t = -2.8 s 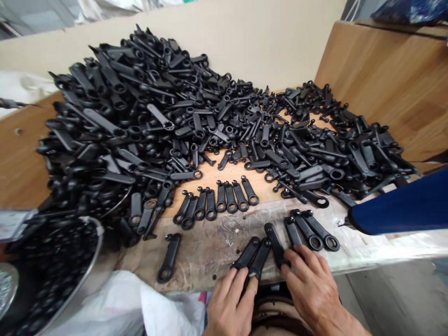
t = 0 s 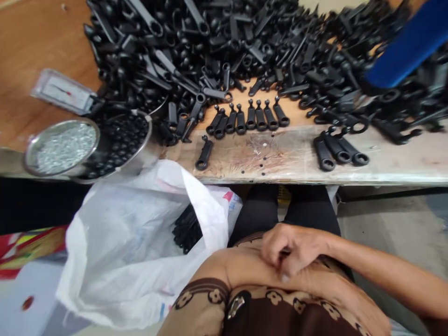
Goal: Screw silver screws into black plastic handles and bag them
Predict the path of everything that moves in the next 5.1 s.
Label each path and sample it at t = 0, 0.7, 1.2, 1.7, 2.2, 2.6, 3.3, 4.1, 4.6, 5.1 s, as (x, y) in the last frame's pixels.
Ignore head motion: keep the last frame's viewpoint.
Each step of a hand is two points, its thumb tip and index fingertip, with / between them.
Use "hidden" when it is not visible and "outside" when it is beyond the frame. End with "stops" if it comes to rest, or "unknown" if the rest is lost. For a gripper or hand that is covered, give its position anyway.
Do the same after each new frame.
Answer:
black plastic handle: (222, 125) (222, 125) (222, 125) (222, 125) (222, 125) (222, 125) (219, 123) (219, 156) (219, 162) (219, 162)
black plastic handle: (241, 119) (241, 119) (241, 119) (241, 119) (236, 120) (236, 138) (230, 158) stops
black plastic handle: (251, 116) (251, 116) (251, 116) (251, 116) (251, 116) (251, 116) (248, 116) (240, 157) stops
right hand: (278, 290)/(278, 274) (253, 260)/(245, 249) (259, 277)/(255, 259) (276, 172)/(274, 173) (241, 136)/(241, 136) (239, 151)/(240, 154) (250, 129)/(251, 129) (249, 159)/(248, 159) (265, 131)/(265, 131) (261, 132)/(262, 135)

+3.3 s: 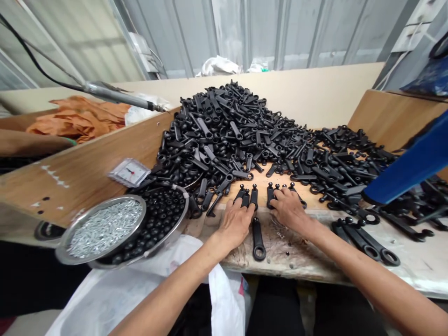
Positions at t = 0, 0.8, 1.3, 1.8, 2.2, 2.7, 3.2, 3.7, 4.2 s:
black plastic handle: (239, 195) (239, 195) (239, 196) (240, 196) (242, 193) (236, 235) (236, 237) stops
black plastic handle: (246, 200) (247, 237) (246, 244) stops
black plastic handle: (270, 195) (268, 240) stops
black plastic handle: (278, 190) (278, 190) (279, 198) (279, 197) (283, 235) stops
black plastic handle: (288, 197) (288, 197) (288, 197) (288, 197) (288, 197) (288, 197) (288, 197) (291, 201) (296, 238)
left hand: (242, 219)/(254, 207) (244, 250)/(254, 233) (236, 210)/(237, 210) (240, 207)/(233, 205) (243, 205)/(236, 205) (229, 258)/(227, 263) (232, 254)/(231, 251) (217, 256)/(230, 250) (221, 249)/(232, 250)
right hand: (274, 208)/(275, 208) (280, 245)/(277, 243) (288, 210)/(286, 210) (284, 212)/(284, 213) (292, 255)/(293, 257) (308, 216)/(302, 212) (299, 214)/(295, 212) (296, 213)/(295, 215) (307, 254)/(306, 255)

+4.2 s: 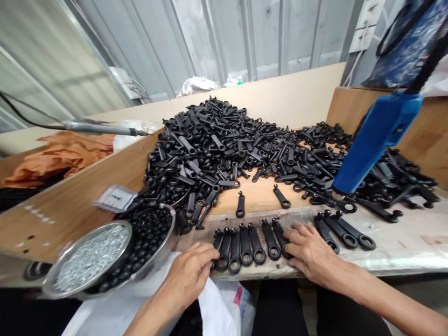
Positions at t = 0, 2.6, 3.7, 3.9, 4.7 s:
black plastic handle: (281, 238) (294, 236) stops
black plastic handle: (356, 233) (356, 233) (357, 229) (354, 224) (343, 226)
left hand: (208, 259)/(220, 259) (320, 324)/(311, 320) (223, 243)/(220, 236) (223, 242)/(219, 235) (301, 259)/(303, 256)
right hand: (292, 252)/(292, 253) (355, 262)/(346, 250) (333, 255)/(325, 250) (353, 243)/(344, 234) (350, 246)/(342, 244)

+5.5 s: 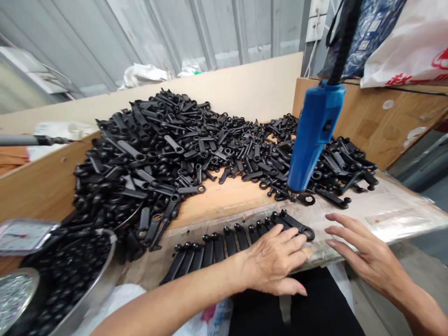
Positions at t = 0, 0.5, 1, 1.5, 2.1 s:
blue electric screwdriver: (314, 136) (314, 136) (317, 138) (322, 142) (331, 151)
left hand: (309, 300)/(309, 253) (307, 297)/(316, 247) (297, 292)/(309, 238) (294, 283)/(314, 237) (293, 280)/(315, 238)

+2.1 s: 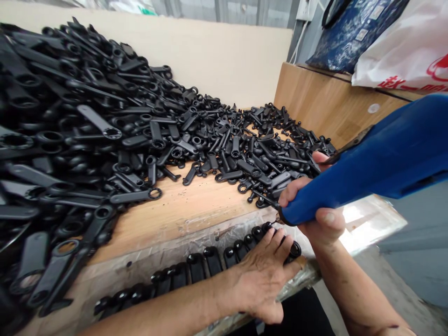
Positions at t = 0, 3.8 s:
blue electric screwdriver: (367, 168) (298, 193)
left hand: (280, 314)/(307, 259) (285, 312)/(299, 253)
right hand: (319, 212)/(304, 174) (257, 245)/(270, 165)

